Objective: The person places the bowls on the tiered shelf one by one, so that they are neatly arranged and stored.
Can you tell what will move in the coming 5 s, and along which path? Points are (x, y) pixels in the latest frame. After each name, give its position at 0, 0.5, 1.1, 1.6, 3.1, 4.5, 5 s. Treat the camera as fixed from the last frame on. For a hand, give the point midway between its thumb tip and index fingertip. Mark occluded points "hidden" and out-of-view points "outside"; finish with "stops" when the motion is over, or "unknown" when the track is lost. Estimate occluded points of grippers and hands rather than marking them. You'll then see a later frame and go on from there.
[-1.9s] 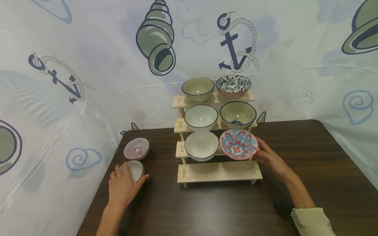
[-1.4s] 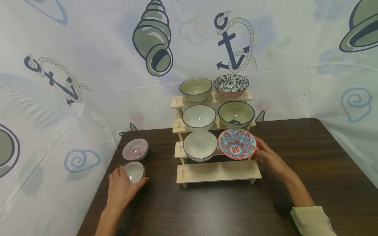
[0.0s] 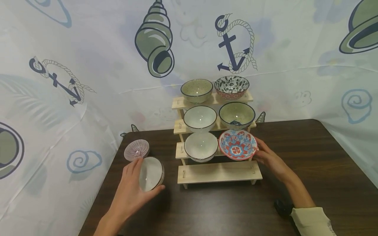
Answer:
white bowl with brown rim: (149, 174) (163, 183) (180, 186) (195, 188) (227, 185) (235, 176) (240, 175)
left hand: (149, 171) (165, 180) (182, 185) (198, 189) (226, 186) (233, 180) (236, 180)

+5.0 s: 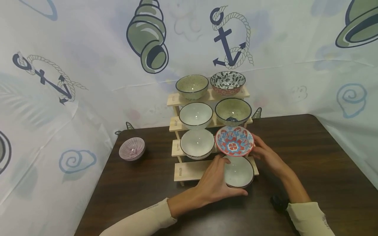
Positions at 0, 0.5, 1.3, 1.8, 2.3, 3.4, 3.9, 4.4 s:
left hand: (233, 177) (234, 174) (226, 176) (216, 179) (206, 181) (174, 170) (162, 159) (145, 150)

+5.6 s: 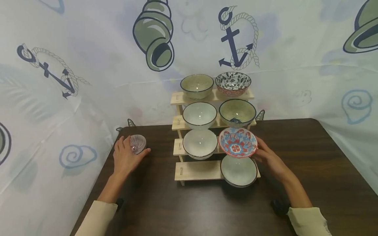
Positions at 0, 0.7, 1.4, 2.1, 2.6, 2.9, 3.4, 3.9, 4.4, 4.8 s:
purple striped bowl: (134, 146) (134, 144) (134, 147) (133, 148) (133, 147) (135, 148) (141, 153) (147, 158) (153, 166) (158, 171)
left hand: (135, 143) (133, 142) (132, 146) (130, 147) (130, 146) (132, 146) (141, 151) (147, 158) (152, 167) (158, 173)

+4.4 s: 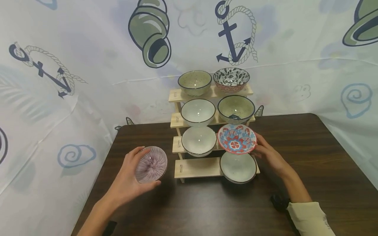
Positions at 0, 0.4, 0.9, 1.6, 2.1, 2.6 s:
purple striped bowl: (151, 165) (157, 170) (167, 176) (182, 177) (191, 177) (197, 175)
left hand: (151, 166) (157, 172) (167, 178) (182, 180) (190, 180) (196, 178)

